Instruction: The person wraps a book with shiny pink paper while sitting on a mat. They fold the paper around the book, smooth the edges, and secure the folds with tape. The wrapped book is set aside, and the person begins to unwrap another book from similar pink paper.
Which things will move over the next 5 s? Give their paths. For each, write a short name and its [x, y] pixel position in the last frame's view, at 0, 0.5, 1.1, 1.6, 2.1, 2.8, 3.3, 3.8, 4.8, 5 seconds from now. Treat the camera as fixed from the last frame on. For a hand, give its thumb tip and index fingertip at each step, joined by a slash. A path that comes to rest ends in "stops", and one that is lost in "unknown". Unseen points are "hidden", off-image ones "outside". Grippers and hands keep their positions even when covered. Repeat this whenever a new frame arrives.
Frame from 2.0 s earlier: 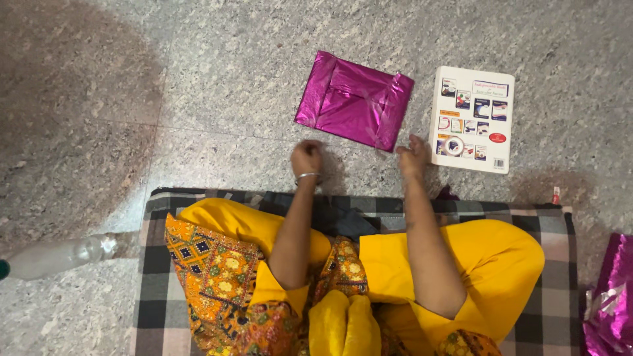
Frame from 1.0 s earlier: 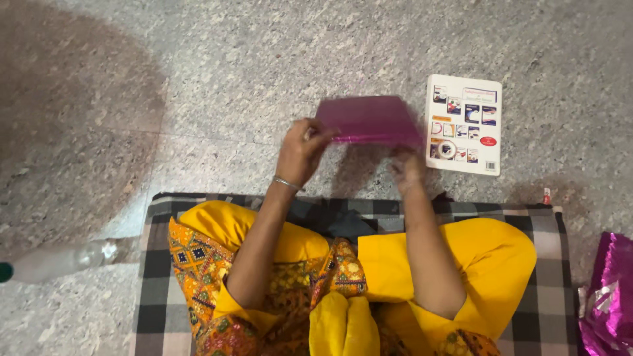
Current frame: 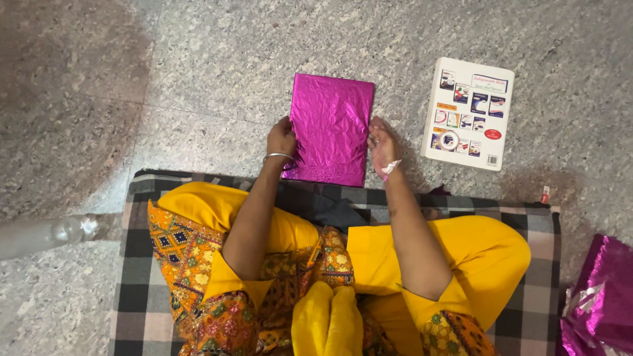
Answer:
book neatly wrapped in pink foil: [329, 130] [327, 131] [328, 132] [331, 128] [336, 134] [337, 107] [335, 110] [335, 107] [329, 105] [329, 105]
left hand: [290, 130]/[288, 117] [289, 129]/[287, 118] [293, 130]/[287, 122] [300, 135]/[291, 119] [301, 144]/[298, 133] [289, 134]/[283, 132] [315, 149]/[315, 143] [329, 159]/[327, 139] [321, 160]/[320, 142] [322, 159]/[319, 140]
right hand: [379, 127]/[376, 117] [395, 109]/[382, 110] [377, 88]/[372, 90] [353, 124]/[370, 100] [367, 188]/[367, 167] [383, 150]/[381, 142] [363, 168]/[363, 144] [340, 156]/[344, 133] [340, 76]/[348, 50] [311, 97]/[307, 73]

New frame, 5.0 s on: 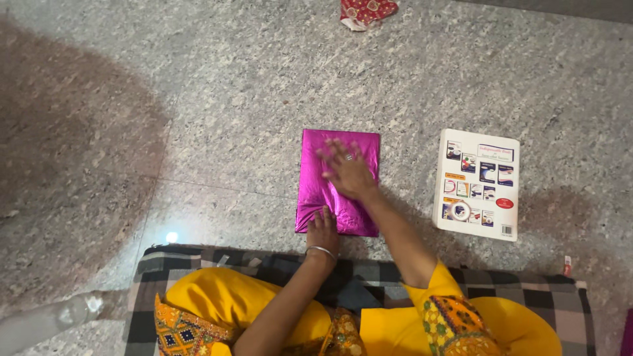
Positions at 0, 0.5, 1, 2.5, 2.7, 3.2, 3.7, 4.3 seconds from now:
book neatly wrapped in pink foil: [338, 182] [338, 182] [347, 184] [258, 191] stops
loose pink and silver wrapping sheet: [628, 334] [628, 334] [628, 334] [628, 334] [628, 334] [628, 334] [628, 334] outside
left hand: [334, 232]/[330, 211] [337, 231]/[336, 211] [337, 239]/[339, 210] [310, 223]/[310, 193] [312, 223]/[309, 191] [311, 219]/[311, 188] [309, 216]/[308, 189] [306, 220]/[307, 191]
right hand: [322, 173]/[318, 149] [352, 170]/[361, 143] [364, 253]/[360, 233] outside outside outside outside outside

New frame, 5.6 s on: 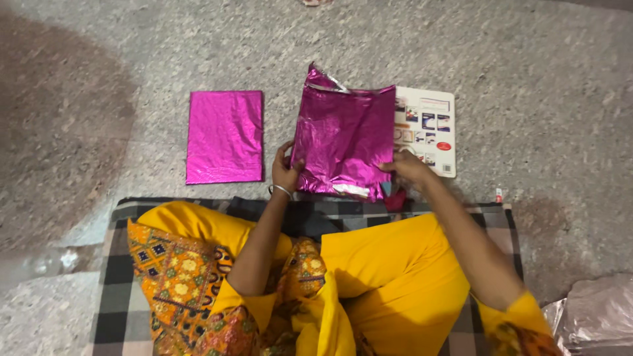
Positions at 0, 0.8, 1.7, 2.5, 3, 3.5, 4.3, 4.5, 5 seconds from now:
loose pink and silver wrapping sheet: [344, 138] [330, 139] [328, 139] [330, 139] [328, 140] [331, 138] stops
teal mathematics textbook: [344, 141] [330, 141] stops
left hand: [303, 162]/[293, 144] [296, 176]/[295, 174] [300, 173]/[295, 170] [292, 165]/[294, 164] [299, 164]/[294, 162] [294, 126]/[292, 130] [290, 126]/[290, 126] [263, 110]/[263, 112] [262, 136]/[263, 143]
right hand: [380, 166]/[382, 167] [374, 169]/[376, 153] [321, 187]/[321, 184] [308, 190]/[300, 180] [302, 199]/[296, 192] [306, 196]/[300, 188] [309, 180]/[310, 151] [309, 180]/[311, 151] [311, 170]/[314, 151]

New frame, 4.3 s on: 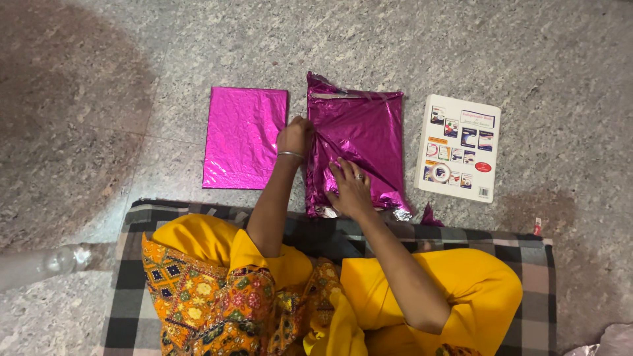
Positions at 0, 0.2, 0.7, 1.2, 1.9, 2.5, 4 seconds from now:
small roll of clear tape: [441, 173] [441, 173] [441, 173] [457, 168] [435, 168] [408, 210] [408, 210]
left hand: [310, 130]/[310, 130] [280, 110]/[281, 111] [277, 140]/[278, 146] [320, 167]/[309, 163] [312, 146]/[303, 141] [321, 174]/[314, 173] [322, 181]/[320, 176]
right hand: [328, 195]/[332, 163] [329, 196]/[333, 163] [332, 186]/[336, 165] [451, 176]/[455, 147] [425, 183]/[426, 155] [400, 197]/[404, 185] [378, 213]/[385, 189]

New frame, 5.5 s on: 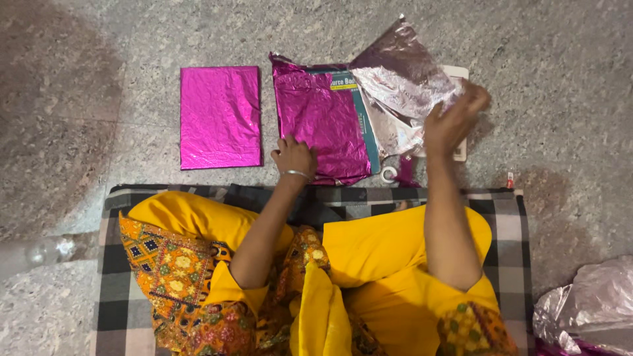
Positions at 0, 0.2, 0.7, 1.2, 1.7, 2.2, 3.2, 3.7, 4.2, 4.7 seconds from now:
loose pink and silver wrapping sheet: [361, 111] [364, 107] [360, 109] [346, 108] [338, 106] [313, 98] [309, 106] [313, 105] [359, 107] [332, 106]
teal mathematics textbook: [334, 121] [334, 121] [334, 121] [315, 111] [315, 109] [313, 109] [312, 106] [314, 106] [324, 115] [324, 112]
left hand: [313, 151]/[302, 146] [300, 157]/[301, 140] [319, 171]/[318, 167] [260, 144]/[259, 135] [316, 159]/[315, 152] [198, 70]/[196, 77] [353, 167]/[336, 123] [348, 148]/[343, 139] [316, 121]/[317, 117] [248, 99]/[238, 90]
right hand: [443, 100]/[464, 78] [371, 128]/[370, 117] [375, 122]/[377, 121] [372, 138]/[377, 133] [350, 146]/[354, 150] [353, 141]/[363, 134] [416, 101]/[423, 105] [432, 96]/[440, 96] [448, 89]/[455, 96] [362, 137]/[363, 134]

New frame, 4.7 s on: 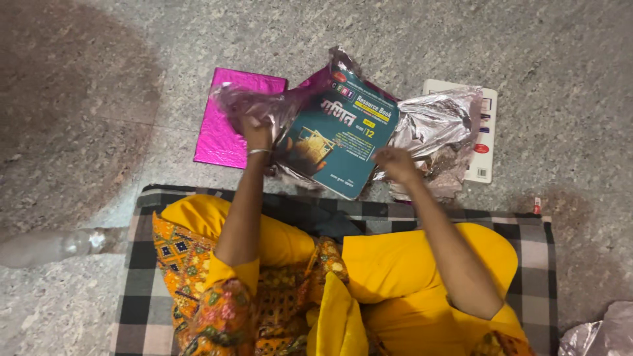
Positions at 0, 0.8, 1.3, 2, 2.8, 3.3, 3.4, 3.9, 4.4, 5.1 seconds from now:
loose pink and silver wrapping sheet: [346, 129] [336, 121] [337, 114] [327, 115] [341, 132] [341, 130] [334, 134] [364, 97] [373, 81] [379, 80]
teal mathematics textbook: [338, 133] [343, 132] [348, 129] [438, 192] [629, 302] [621, 310] stops
left hand: [266, 119]/[258, 111] [291, 138]/[293, 141] [291, 142]/[286, 128] [299, 148]/[291, 127] [312, 165]/[318, 147] [368, 176]/[368, 165] [357, 190]/[364, 172] [332, 110]/[330, 94] [345, 160]/[338, 142] [301, 185]/[302, 172]
right hand: [374, 160]/[375, 157] [362, 162]/[359, 161] [384, 155]/[388, 145] [558, 160]/[540, 148] outside [454, 125]/[455, 112] [419, 109]/[418, 91] [442, 112]/[443, 107] [395, 128]/[389, 128] [389, 99]/[384, 105]

